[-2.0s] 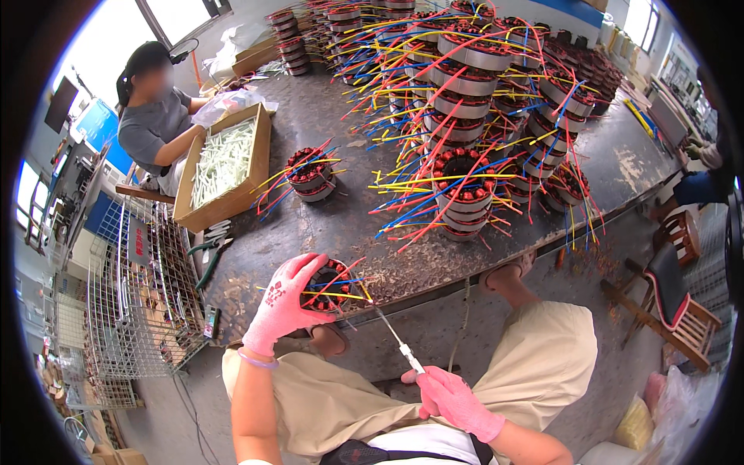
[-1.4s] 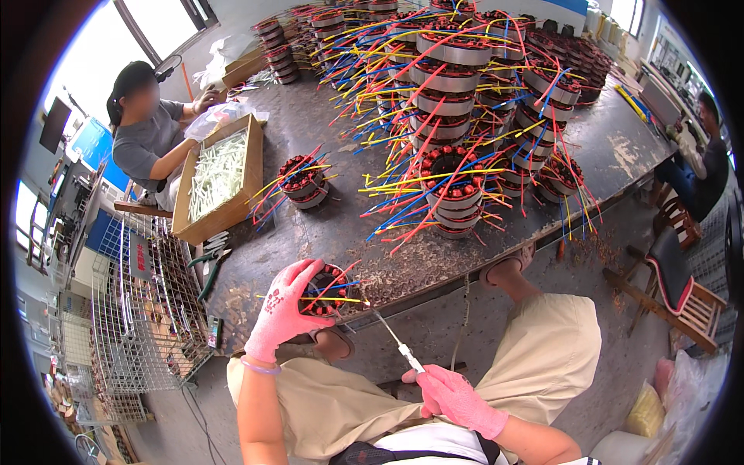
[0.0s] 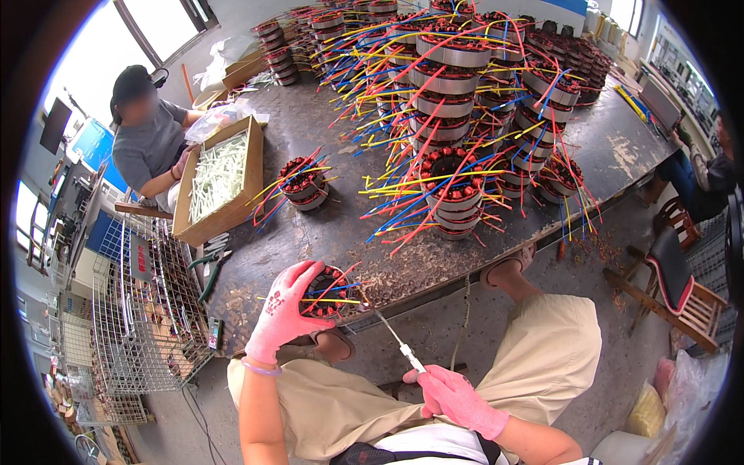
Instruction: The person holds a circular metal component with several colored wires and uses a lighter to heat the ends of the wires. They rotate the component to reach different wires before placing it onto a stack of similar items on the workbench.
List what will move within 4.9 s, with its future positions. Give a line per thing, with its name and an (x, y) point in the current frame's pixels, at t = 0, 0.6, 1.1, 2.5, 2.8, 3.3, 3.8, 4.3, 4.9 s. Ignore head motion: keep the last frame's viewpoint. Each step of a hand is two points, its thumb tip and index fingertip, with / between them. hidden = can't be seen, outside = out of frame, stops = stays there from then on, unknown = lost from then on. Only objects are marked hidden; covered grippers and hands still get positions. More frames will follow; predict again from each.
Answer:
left hand: (326, 324)/(319, 264) (329, 330)/(327, 269) stops

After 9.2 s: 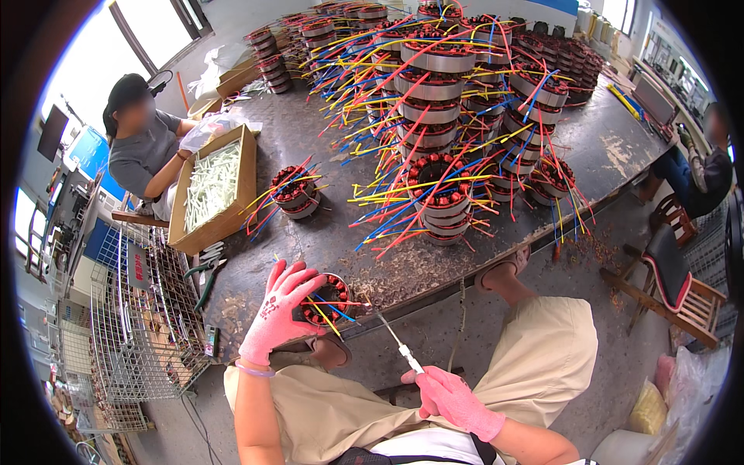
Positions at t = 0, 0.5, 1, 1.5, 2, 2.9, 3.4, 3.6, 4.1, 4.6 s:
slim gas torch with silver nozzle: (413, 362) (410, 361) (413, 360) (456, 356) (480, 360) (444, 358) (535, 320) (550, 319) stops
round stator with colored wires: (323, 300) (323, 300) (325, 300) (319, 303) (324, 313) (314, 304) (277, 180) (286, 173) stops
right hand: (420, 378)/(403, 381) (419, 377)/(402, 381) (422, 377)/(405, 380) (466, 377)/(445, 376) (494, 379)/(466, 381) (454, 376)/(437, 377) (542, 341)/(514, 342) (557, 339)/(528, 347) (556, 339)/(528, 340) (559, 338)/(531, 350)

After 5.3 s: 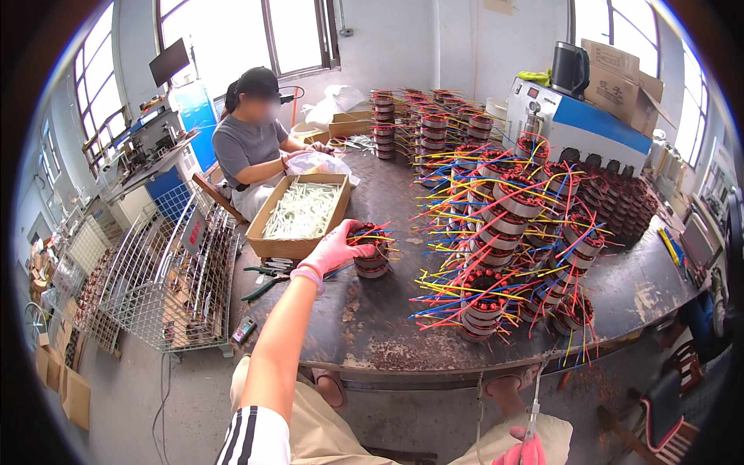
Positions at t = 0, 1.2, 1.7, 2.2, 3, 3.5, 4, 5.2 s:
slim gas torch with silver nozzle: (532, 421) (536, 423) (547, 414) (549, 421) (451, 389) (423, 409) (424, 417) (420, 422)
round stator with colored wires: (484, 288) (481, 297) (479, 295) (475, 292) (362, 335) (359, 331) (356, 341) (351, 337)
left hand: (375, 251)/(361, 227) (488, 329)/(489, 278) (487, 322)/(483, 265) (492, 315)/(487, 255) (368, 358)/(363, 309) (376, 354)/(366, 308) (376, 363)/(359, 312) (369, 346)/(381, 324)
right hand: (530, 444)/(514, 461) (541, 442)/(527, 461) (544, 434)/(532, 452) (549, 439)/outside (460, 421)/(440, 414) (428, 418)/(410, 419) (425, 431)/(410, 431) (423, 436)/(407, 434)

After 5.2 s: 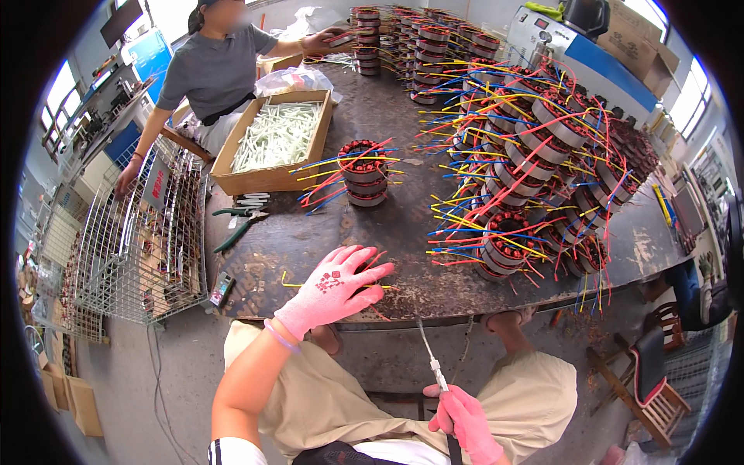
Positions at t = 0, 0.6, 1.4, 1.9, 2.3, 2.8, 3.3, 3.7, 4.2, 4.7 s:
slim gas torch with silver nozzle: (441, 377) (419, 380) stops
left hand: (375, 293)/(388, 264) (353, 311)/(354, 248) (338, 309)/(358, 253) (356, 311)/(358, 246) stops
right hand: (446, 394)/(426, 391) (424, 398)/(407, 397) stops

